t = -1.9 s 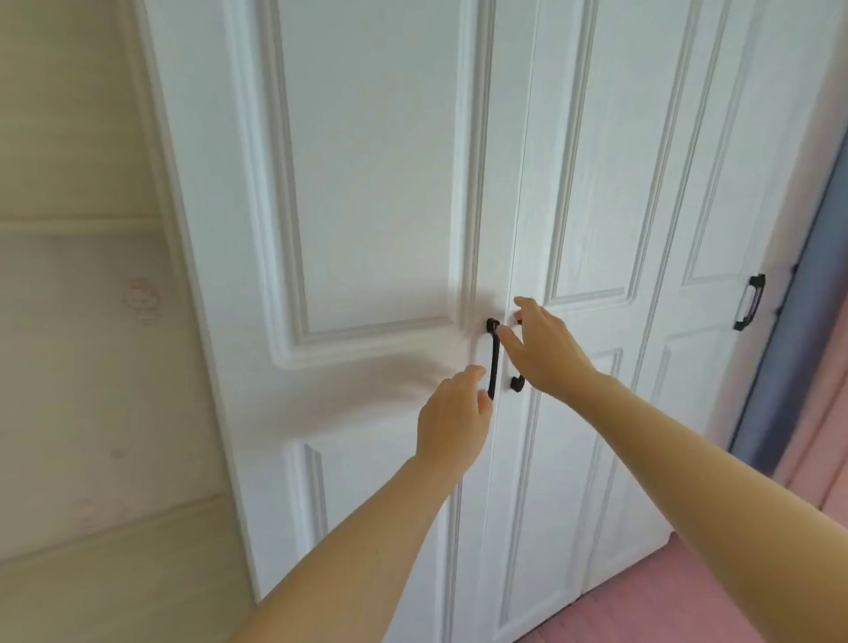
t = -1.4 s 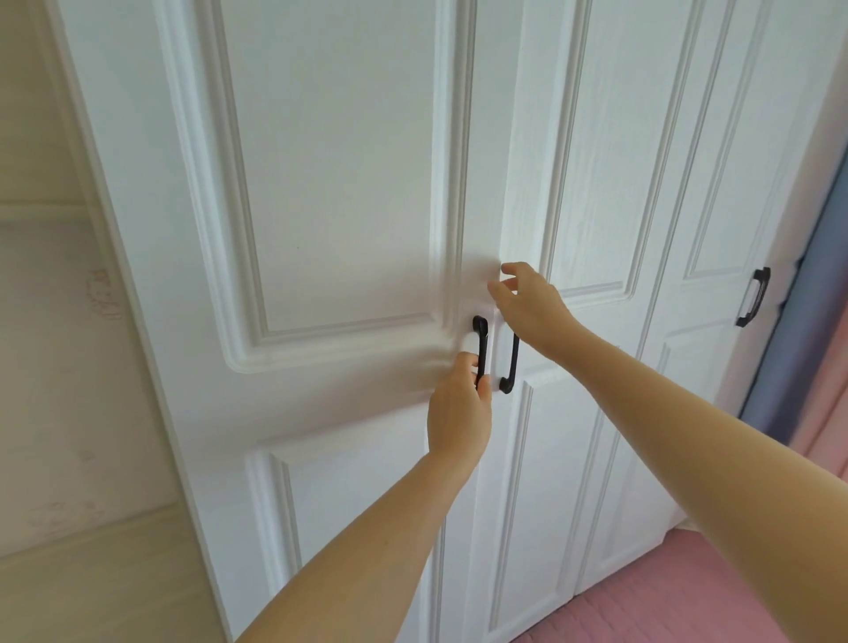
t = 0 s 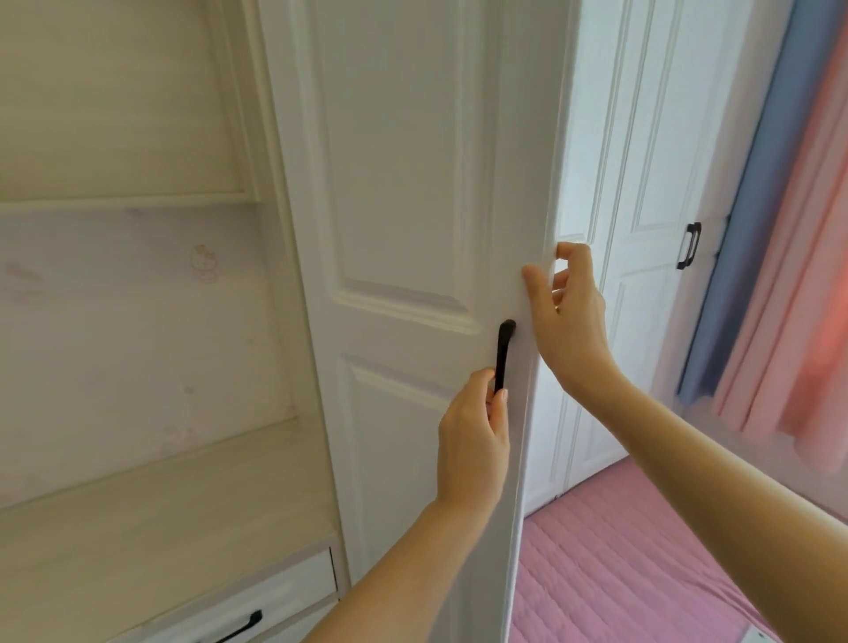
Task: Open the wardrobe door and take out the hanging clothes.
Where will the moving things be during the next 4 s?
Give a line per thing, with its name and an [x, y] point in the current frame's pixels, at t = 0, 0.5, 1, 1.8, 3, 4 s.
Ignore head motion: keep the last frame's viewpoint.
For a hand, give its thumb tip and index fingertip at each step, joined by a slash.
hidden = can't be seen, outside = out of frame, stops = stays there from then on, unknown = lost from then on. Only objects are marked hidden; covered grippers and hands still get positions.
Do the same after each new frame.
white wardrobe door: [417, 318] [381, 335] [348, 333] [311, 377] [158, 235] [158, 235]
left hand: [502, 387]/[502, 377] [454, 455]/[406, 401] [375, 486]/[334, 432] [332, 502]/[282, 449] [403, 344]/[391, 310] [383, 324]/[363, 286]
right hand: [532, 263]/[544, 250] [444, 315]/[459, 282] [359, 372]/[356, 288] [346, 405]/[335, 346] [428, 333]/[423, 315] [400, 323]/[397, 299]

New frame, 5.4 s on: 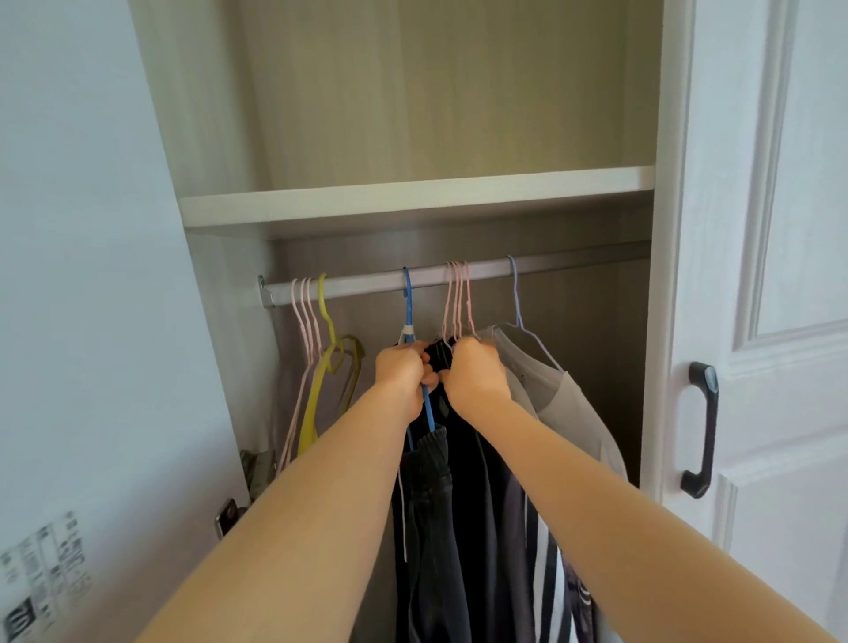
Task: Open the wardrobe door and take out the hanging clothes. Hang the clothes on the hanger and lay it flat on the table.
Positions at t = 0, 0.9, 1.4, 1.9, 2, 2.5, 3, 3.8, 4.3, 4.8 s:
black drawstring shorts on blue hanger: [431, 530] [431, 572] [432, 602] outside outside hidden hidden hidden hidden hidden
black long-sleeve top on pink hanger: [474, 504] [468, 523] [518, 624] outside hidden hidden hidden hidden hidden hidden
right hand: [452, 370]/[455, 361] [455, 353]/[442, 356] [481, 391]/[471, 383] [588, 563]/[534, 539] outside/[579, 642] unknown

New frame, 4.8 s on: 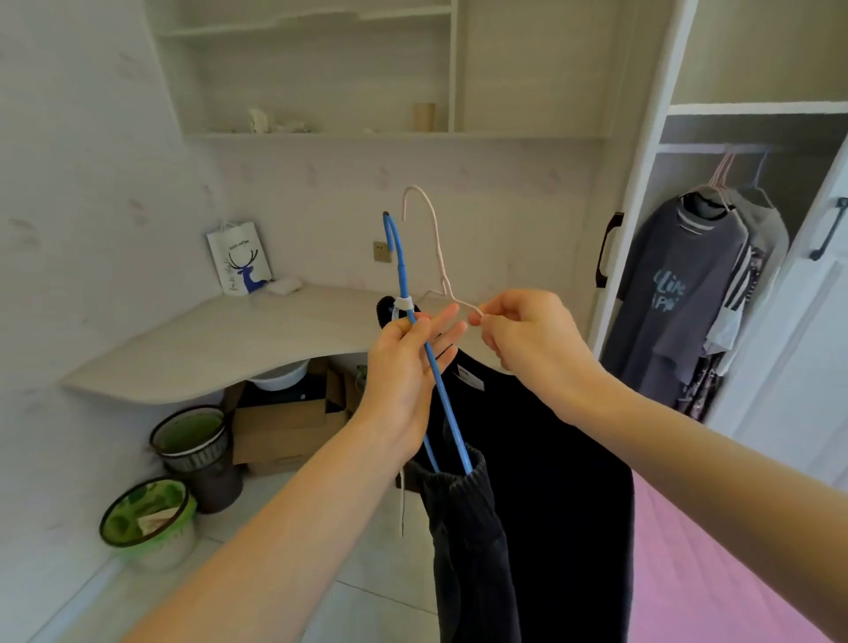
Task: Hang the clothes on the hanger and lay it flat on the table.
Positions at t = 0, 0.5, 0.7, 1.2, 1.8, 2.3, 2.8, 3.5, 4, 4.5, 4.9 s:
black drawstring shorts on blue hanger: [470, 557] [327, 489] [289, 470] [206, 443] [227, 381] [241, 344] [228, 323] [216, 306] [227, 307] [243, 348] [247, 356]
black long-sleeve top on pink hanger: [556, 517] [390, 418] [333, 393] [200, 359] [204, 306] [215, 278] [202, 258] [201, 236] [214, 242] [225, 289] [228, 298]
left hand: [431, 319]/[438, 318] [291, 286]/[312, 285] [231, 280]/[253, 272] [159, 283]/[180, 278] [181, 256]/[183, 254] [204, 243]/[208, 234] [147, 255]/[144, 243] [154, 232]/[154, 237] [175, 236]/[172, 242] [194, 289]/[192, 294] [197, 299]/[197, 303]
right hand: [495, 320]/[471, 327] [321, 294]/[300, 304] [262, 294]/[243, 306] [191, 301]/[180, 308] [199, 283]/[203, 278] [233, 273]/[237, 268] [222, 240]/[232, 245] [221, 219]/[227, 218] [230, 227]/[234, 228] [242, 277]/[246, 279] [244, 287]/[248, 289]

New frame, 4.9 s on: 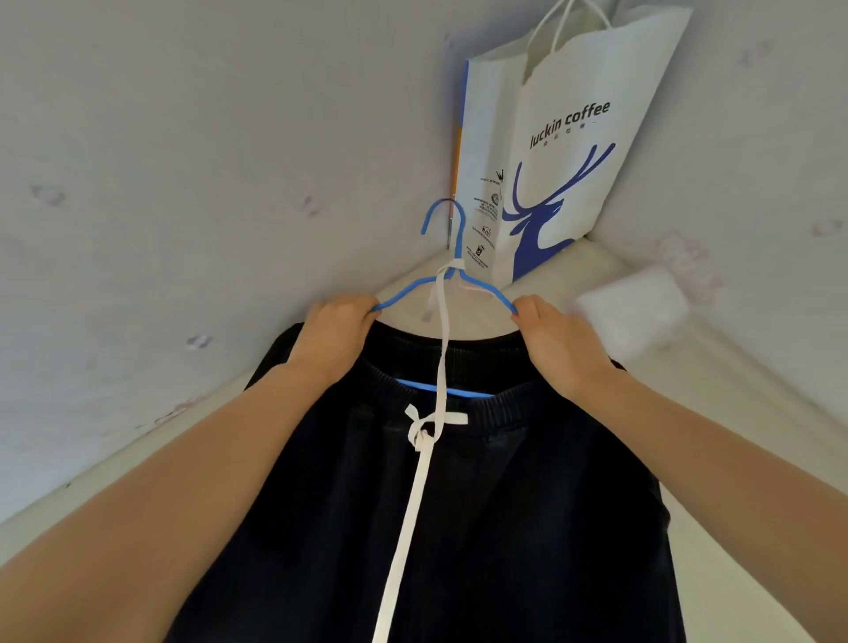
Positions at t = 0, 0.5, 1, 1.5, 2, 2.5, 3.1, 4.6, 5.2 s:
black drawstring shorts on blue hanger: [444, 510] [449, 502] [436, 511] [416, 535] [416, 535] [416, 535] [416, 535] hidden hidden
black long-sleeve top on pink hanger: [457, 346] [464, 348] [463, 353] [466, 367] [466, 367] [466, 367] [466, 367] hidden hidden
left hand: [371, 312]/[368, 321] [375, 320]/[372, 325] [376, 357]/[373, 330] [372, 547]/[374, 495] outside outside unknown
right hand: [520, 318]/[525, 317] [519, 343]/[518, 334] [504, 352]/[510, 336] [500, 528]/[526, 468] outside outside unknown

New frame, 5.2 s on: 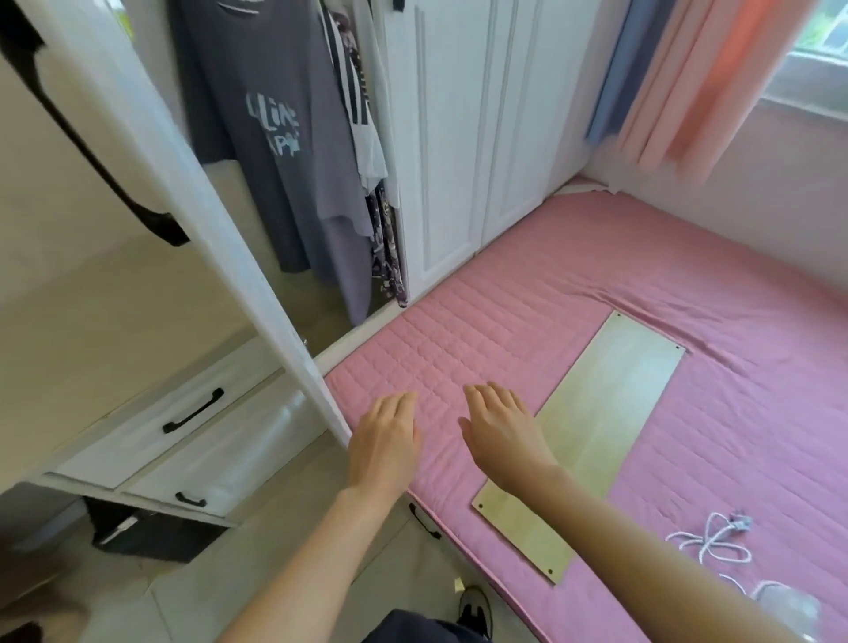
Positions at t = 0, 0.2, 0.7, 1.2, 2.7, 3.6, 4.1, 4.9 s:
purple printed T-shirt on pink hanger: [285, 133] [285, 133] [285, 133] [285, 133] [273, 158] [262, 148] [314, 186] [390, 270]
white striped-sleeve T-shirt on pink hanger: [360, 113] [360, 113] [360, 113] [360, 113] [311, 119] [298, 93] [355, 133] [458, 216]
left hand: [414, 423]/[411, 394] [412, 367]/[406, 341] [380, 224]/[368, 203] [332, 89]/[324, 67] outside outside outside [339, 4]/[361, 15]
right hand: [464, 422]/[473, 395] [468, 369]/[473, 343] [438, 222]/[437, 202] [388, 89]/[380, 57] outside outside outside [443, 36]/[424, 44]

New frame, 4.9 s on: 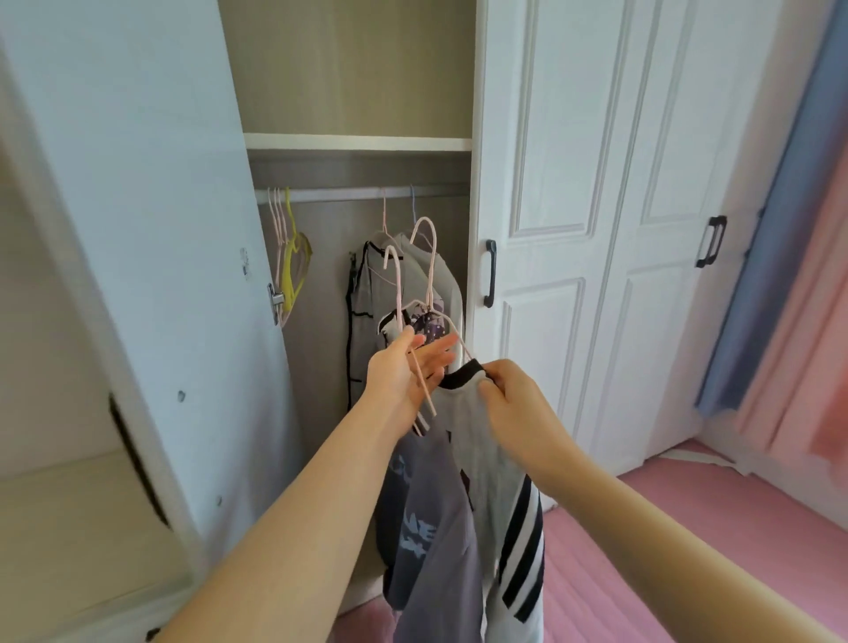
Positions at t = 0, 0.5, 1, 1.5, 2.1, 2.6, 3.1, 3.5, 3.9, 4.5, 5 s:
purple printed T-shirt on pink hanger: [431, 530] outside hidden hidden hidden hidden hidden hidden hidden hidden hidden
white striped-sleeve T-shirt on pink hanger: [501, 510] outside hidden hidden hidden hidden hidden hidden outside hidden hidden
left hand: [414, 331]/[431, 338] [434, 428]/[467, 413] outside unknown
right hand: [487, 373]/[471, 373] [596, 541]/[558, 535] outside unknown

